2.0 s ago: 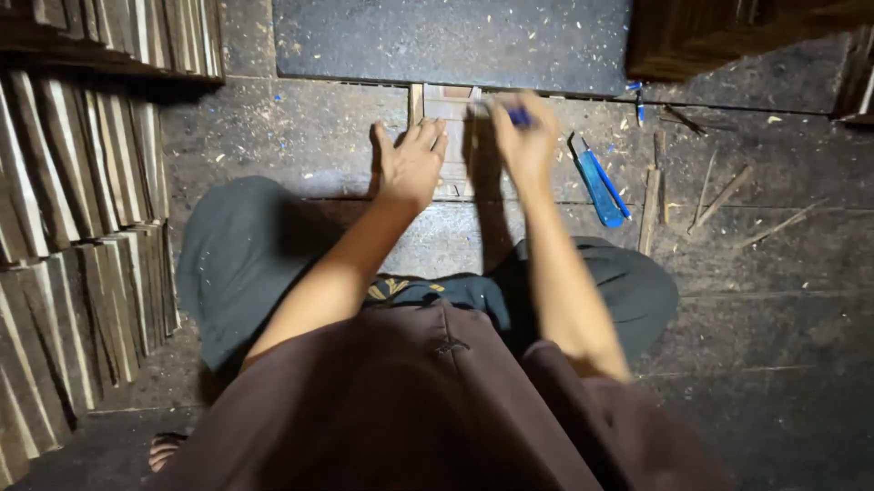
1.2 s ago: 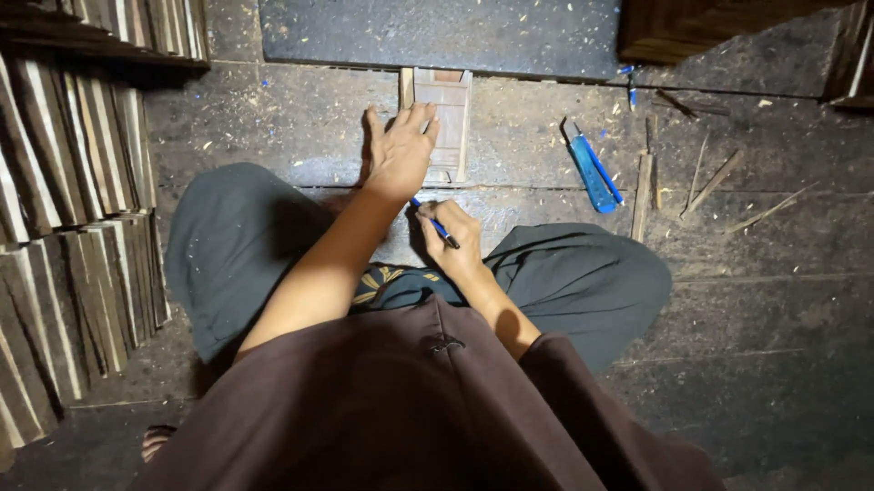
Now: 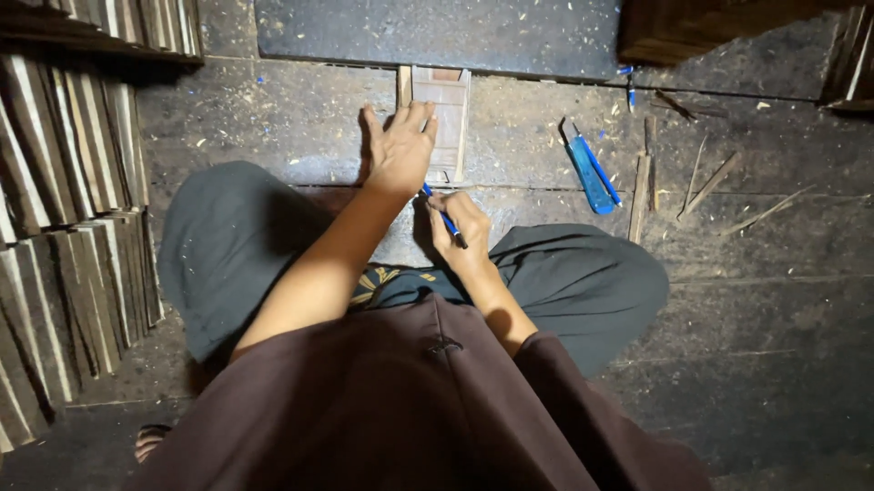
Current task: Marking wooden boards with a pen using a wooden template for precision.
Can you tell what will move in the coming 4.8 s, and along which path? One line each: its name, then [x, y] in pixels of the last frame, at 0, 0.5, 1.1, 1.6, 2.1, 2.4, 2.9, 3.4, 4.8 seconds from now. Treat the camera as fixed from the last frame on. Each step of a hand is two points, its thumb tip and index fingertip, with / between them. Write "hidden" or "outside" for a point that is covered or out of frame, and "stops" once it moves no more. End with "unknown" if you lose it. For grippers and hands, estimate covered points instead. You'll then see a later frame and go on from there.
blue pen: [445, 217] [453, 208] [409, 104] [411, 111] [439, 186] [476, 174] [466, 170] [491, 189] [486, 207]
thin notched wooden template: [437, 127] [437, 127] [437, 127] [437, 127] [437, 122] [490, 122] stops
wooden board with reddish grain: [432, 125] [432, 125] [432, 125] [432, 125] [432, 125] [429, 129] [434, 128] [437, 131] outside
left hand: [420, 130]/[436, 118] [420, 131]/[439, 119] [463, 123]/[465, 118] [469, 121]/[457, 117] [419, 124]/[413, 121] [422, 190]/[400, 144] [417, 176]/[393, 129] [395, 162]/[377, 136] unknown
right hand: [430, 205]/[428, 205] [450, 199]/[447, 198] [413, 210]/[414, 208] [415, 231]/[423, 227] [419, 176]/[446, 141] [459, 168]/[489, 140] [451, 172]/[466, 151] [462, 176]/[477, 154] [456, 201]/[462, 188]

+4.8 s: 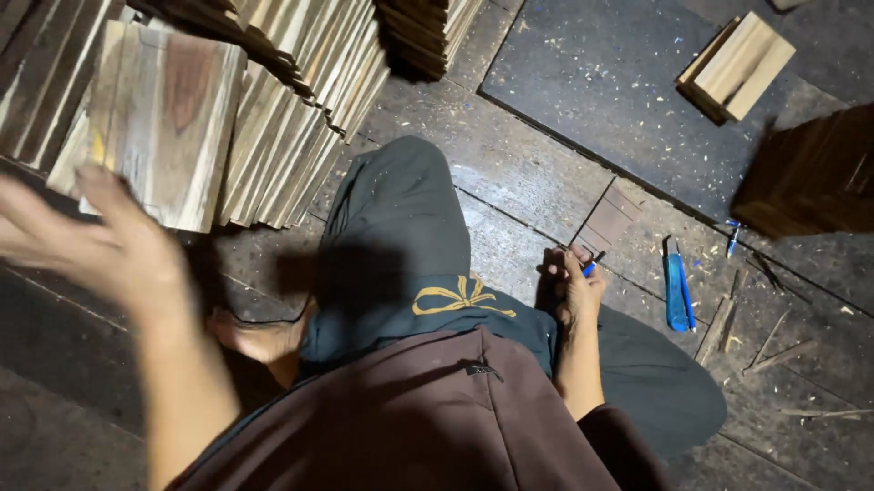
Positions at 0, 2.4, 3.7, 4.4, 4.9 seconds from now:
blue pen: [589, 269] outside [598, 268] [624, 264] [634, 273]
wooden board with yellow-orange streak: hidden hidden [567, 194] [576, 242] [588, 244]
right hand: [567, 252]/[573, 246] outside [568, 247]/[598, 235] [602, 237]/[614, 242] [621, 242]/[635, 248]

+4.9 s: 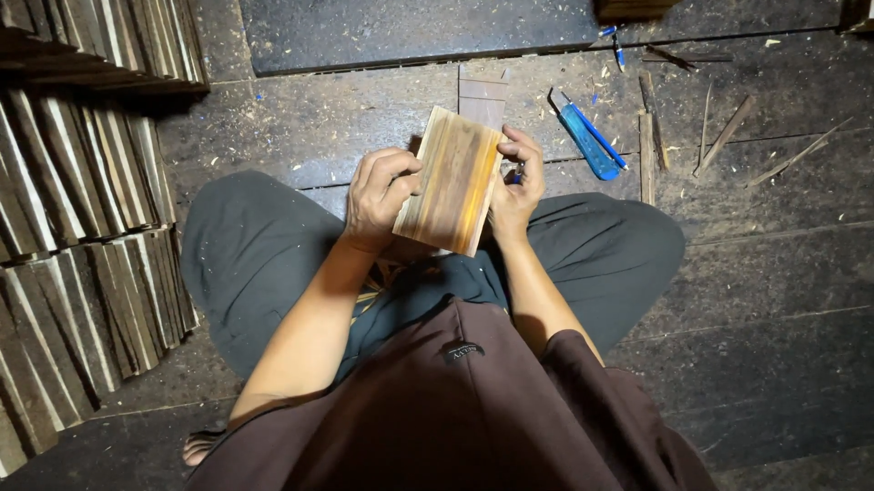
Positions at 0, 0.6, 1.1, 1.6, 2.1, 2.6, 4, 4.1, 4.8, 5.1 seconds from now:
blue pen: [515, 177] [466, 193] [461, 183] [452, 187] [467, 185] [498, 161] [467, 165] [466, 165] [466, 161] [493, 153]
thin notched wooden template: [481, 101] [481, 101] [481, 101] [481, 101] [481, 101] [481, 101] [431, 113] stops
wooden board with yellow-orange streak: [449, 181] [411, 149] [406, 135] [422, 119] [416, 130] [416, 117] [429, 115] stops
left hand: [423, 179]/[417, 187] [384, 147]/[373, 126] [382, 146]/[362, 113] [392, 135]/[377, 107] [413, 199]/[394, 124] [407, 179]/[386, 126] [432, 177]/[405, 116] [431, 179]/[407, 117] [431, 173]/[408, 115] [431, 164]/[408, 113]
right hand: [484, 153]/[501, 150] [434, 193]/[446, 182] [433, 183]/[446, 158] [426, 176]/[434, 158] [441, 171]/[459, 159] [465, 162]/[502, 129] [445, 161]/[458, 141] [444, 160]/[457, 140] [444, 158]/[457, 137] [459, 148]/[478, 126]

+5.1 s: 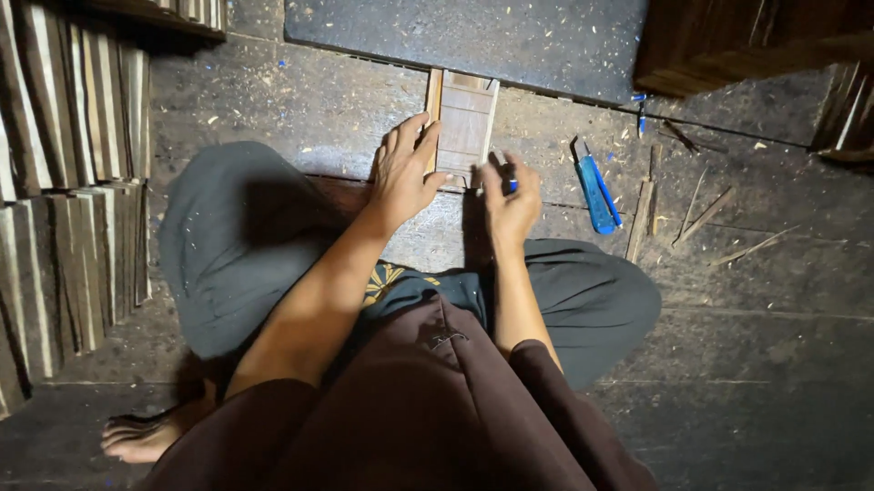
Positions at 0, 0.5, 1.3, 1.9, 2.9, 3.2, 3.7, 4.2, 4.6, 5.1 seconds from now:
blue pen: [512, 185] [491, 183] [529, 186] [533, 172] [509, 184] [531, 101] [529, 123] [516, 181] [524, 172] [467, 210]
left hand: [450, 181]/[440, 125] [441, 192]/[439, 126] [453, 188]/[450, 130] [455, 177]/[455, 138] [452, 177]/[453, 139] [455, 176]/[455, 140] [454, 177]/[454, 140] [453, 175]/[455, 139] [452, 176]/[458, 138] [444, 129]/[445, 130]
right hand: [480, 172]/[504, 154] [457, 184]/[485, 149] [524, 158]/[521, 154] [545, 160]/[535, 160] [494, 169]/[495, 179] [514, 99]/[517, 108] [508, 117]/[515, 128] [497, 164]/[502, 179] [504, 159]/[511, 170] [460, 204]/[457, 195]

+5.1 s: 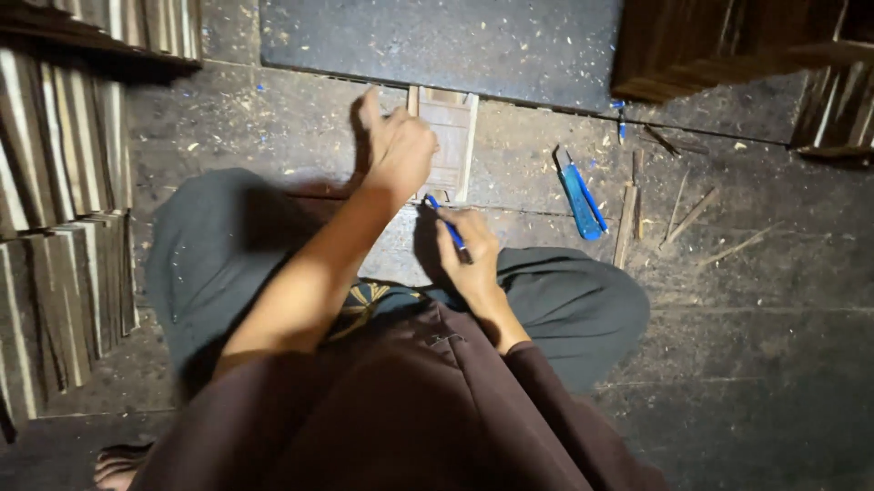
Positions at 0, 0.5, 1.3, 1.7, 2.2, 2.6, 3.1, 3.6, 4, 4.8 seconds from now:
blue pen: [448, 228] [417, 133] [415, 170] [414, 187] [416, 202] [416, 161] [521, 181] [466, 116] [463, 99] [469, 73]
left hand: [424, 146]/[426, 147] [426, 120]/[445, 28] [409, 96]/[449, 4] [426, 119]/outside [431, 125]/outside [440, 122]/outside [438, 155]/[445, 133] [424, 186]/[435, 138] [422, 187]/[433, 137] [418, 186]/[427, 140]
right hand: [441, 222]/[437, 214] [415, 166]/[409, 140] [411, 163]/[414, 121] [411, 217]/[415, 196] [414, 228]/[411, 210] [412, 197]/[415, 171] [499, 168]/[507, 168] [450, 107]/[457, 101] [443, 97]/[447, 95] [446, 87]/[450, 86]

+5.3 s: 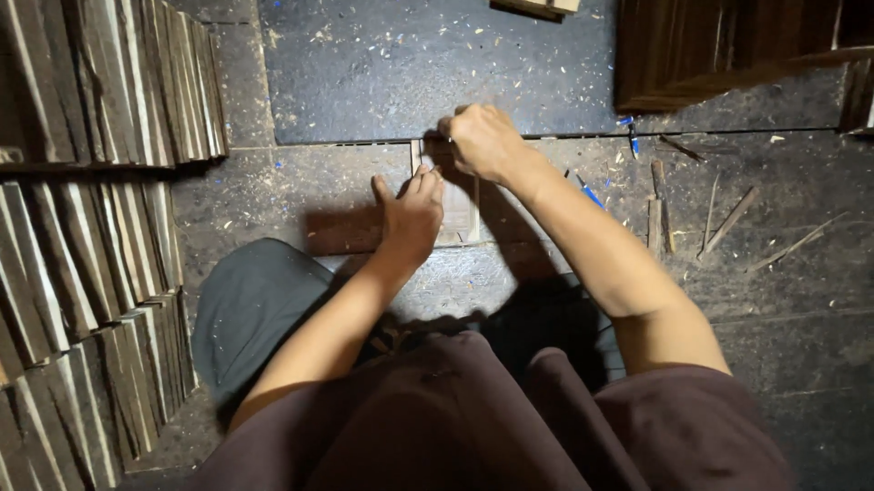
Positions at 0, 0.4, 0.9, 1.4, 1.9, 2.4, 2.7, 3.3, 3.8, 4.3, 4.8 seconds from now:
blue pen: [471, 112] [473, 106] [456, 116] [473, 99] [488, 266] [462, 279] [455, 291] [490, 283] [501, 179] [492, 291] hidden
left hand: [433, 201]/[440, 184] [434, 209]/[442, 193] [439, 204]/[441, 176] [439, 221]/[440, 185] [444, 216]/[447, 178] [442, 222]/[445, 181] [441, 224]/[443, 181] [441, 220]/[444, 179] [441, 214]/[442, 178] [444, 194]/[444, 185] [432, 157]/[457, 113]
right hand: [464, 144]/[458, 140] [467, 126]/[465, 127] [440, 126]/[446, 132] [462, 120]/[462, 119] [473, 250]/[476, 255] [448, 270]/[447, 272] [442, 283]/[438, 285] [477, 273]/[476, 269] [489, 168]/[492, 167] [469, 279]/[471, 281] [424, 208]/[419, 192]

